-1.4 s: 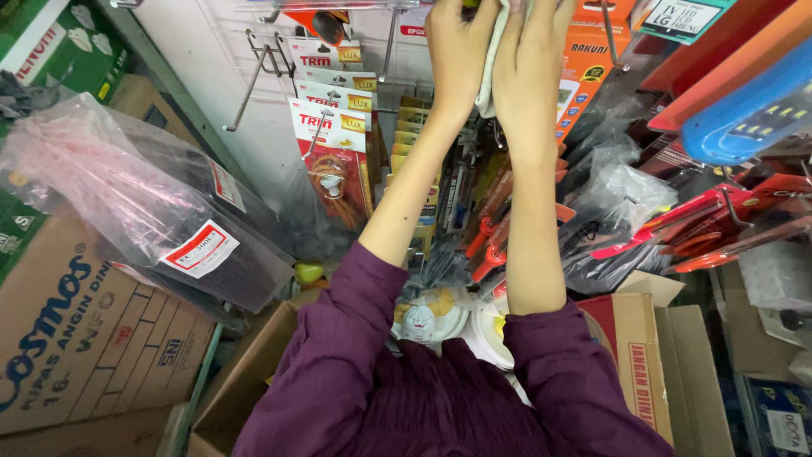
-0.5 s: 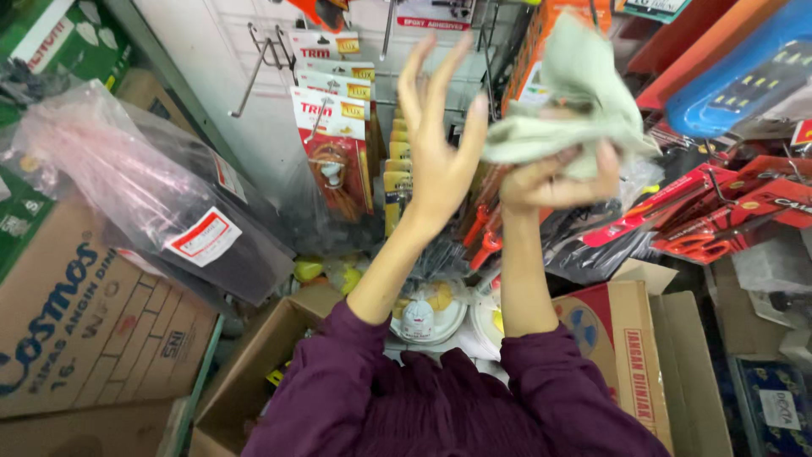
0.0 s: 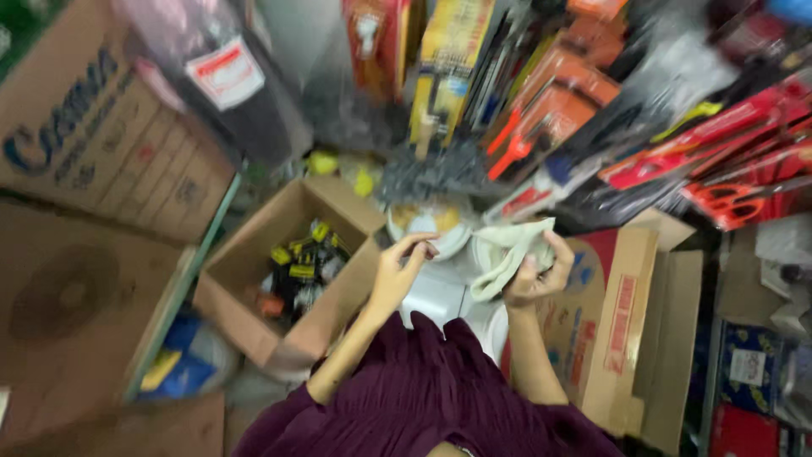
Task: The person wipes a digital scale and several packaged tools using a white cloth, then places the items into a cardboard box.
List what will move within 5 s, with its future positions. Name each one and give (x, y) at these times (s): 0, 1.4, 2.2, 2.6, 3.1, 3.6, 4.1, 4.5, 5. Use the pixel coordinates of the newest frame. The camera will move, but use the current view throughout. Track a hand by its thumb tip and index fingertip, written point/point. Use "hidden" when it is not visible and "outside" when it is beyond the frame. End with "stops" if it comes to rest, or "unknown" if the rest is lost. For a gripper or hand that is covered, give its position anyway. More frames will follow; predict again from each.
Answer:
white cloth: (505, 254) (288, 281) (301, 215) (303, 213) (267, 221) (204, 290) (226, 370) (220, 386) (294, 370)
yellow and black packaged cutter: hidden hidden (257, 220) (260, 221) (224, 224) (197, 331) (193, 444) (225, 393) (217, 339)
left hand: (427, 243)/(439, 234) (217, 332)/(228, 320) (242, 286)/(251, 280) (248, 285)/(256, 277) (230, 265)/(202, 244) (167, 349)/(231, 315) (163, 438)/(239, 417) (209, 399)/(248, 382) (195, 351)/(229, 333)
right hand: (533, 255)/(553, 233) (282, 267)/(281, 257) (274, 211)/(264, 205) (277, 216)/(277, 217) (263, 226)/(249, 217) (203, 310)/(216, 260) (216, 360)/(229, 353) (208, 425)/(225, 375) (304, 394)/(300, 374)

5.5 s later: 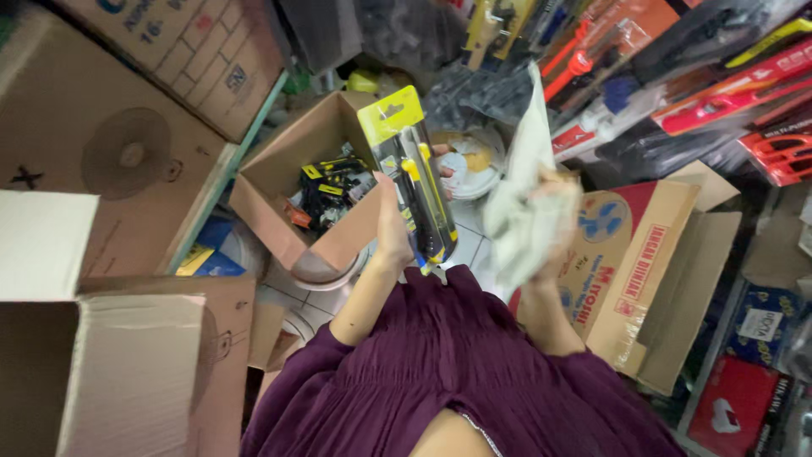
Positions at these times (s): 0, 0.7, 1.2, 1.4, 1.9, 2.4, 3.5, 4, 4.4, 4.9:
white cloth: (527, 203) (555, 146) (486, 217) (453, 235) (473, 201) (430, 272) (444, 284) (423, 188) (453, 218) (454, 184)
yellow and black packaged cutter: (410, 182) (533, 201) (467, 161) (427, 159) (378, 170) (355, 184) (362, 167) (401, 231) (414, 258) (408, 263)
left hand: (374, 168)/(436, 151) (532, 206)/(536, 161) (451, 211)/(473, 167) (398, 182)/(449, 143) (324, 152)/(408, 140) (326, 200)/(384, 163) (335, 180)/(390, 164) (412, 223)/(421, 203) (420, 248)/(431, 241) (419, 240)/(425, 243)
right hand: (500, 215)/(511, 185) (542, 185)/(551, 168) (473, 247)/(477, 241) (445, 262)/(444, 261) (484, 228)/(484, 216) (421, 245)/(429, 229) (422, 276)/(425, 246) (391, 224)/(419, 174) (485, 176)/(485, 199) (468, 194)/(471, 200)

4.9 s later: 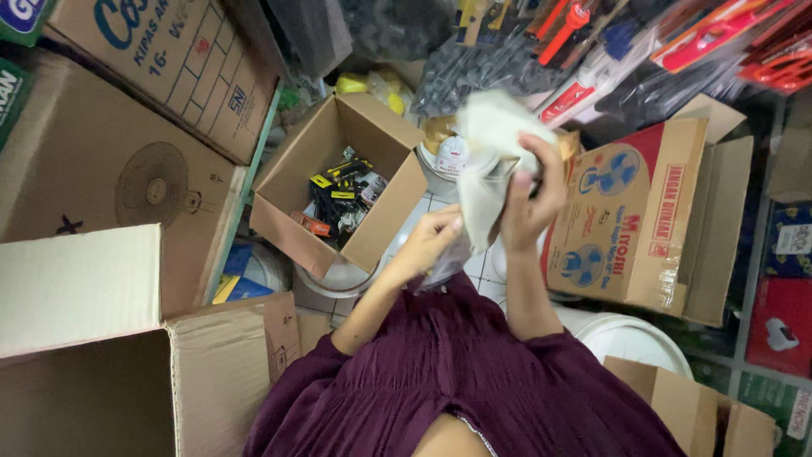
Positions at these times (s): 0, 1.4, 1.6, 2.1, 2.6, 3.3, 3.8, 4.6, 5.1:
white cloth: (492, 159) (542, 163) (510, 192) (423, 270) (498, 245) (505, 250) (476, 274) (646, 115) outside
yellow and black packaged cutter: (453, 248) (440, 229) (444, 227) (416, 184) (477, 172) (478, 177) (469, 168) outside outside
left hand: (460, 223)/(463, 226) (424, 202)/(464, 226) (432, 200)/(461, 198) (425, 196)/(393, 153) (450, 191)/(449, 190) (453, 199)/(446, 206) (451, 193)/(446, 204) outside outside
right hand: (510, 165)/(509, 171) (562, 169)/(567, 150) (511, 210)/(518, 171) (431, 248)/(429, 228) (505, 227)/(496, 222) (524, 219)/(491, 218) (491, 240)/(473, 228) (681, 44)/(654, 52) outside

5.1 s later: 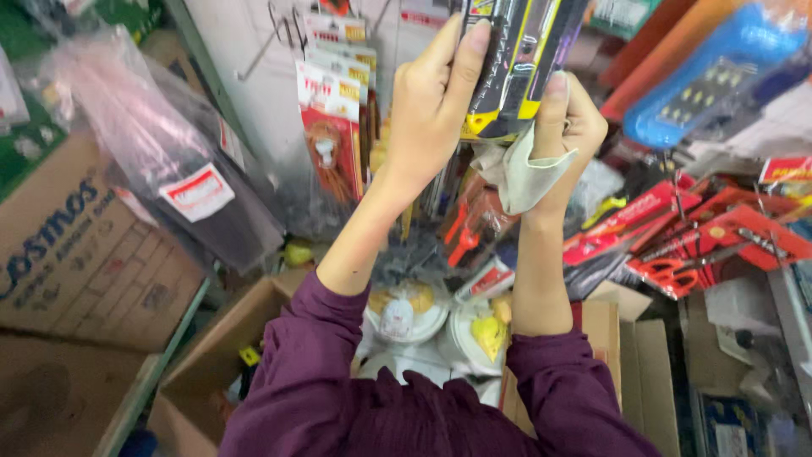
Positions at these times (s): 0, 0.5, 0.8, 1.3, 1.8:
white cloth: (524, 171) (518, 120) (510, 117) (500, 96) (492, 80)
yellow and black packaged cutter: (520, 53) outside outside outside outside
left hand: (479, 39)/(487, 27) outside outside outside outside
right hand: (557, 82)/(526, 102) (542, 29)/(513, 48) (533, 27)/(506, 47) (521, 8)/(494, 42) outside/(491, 19)

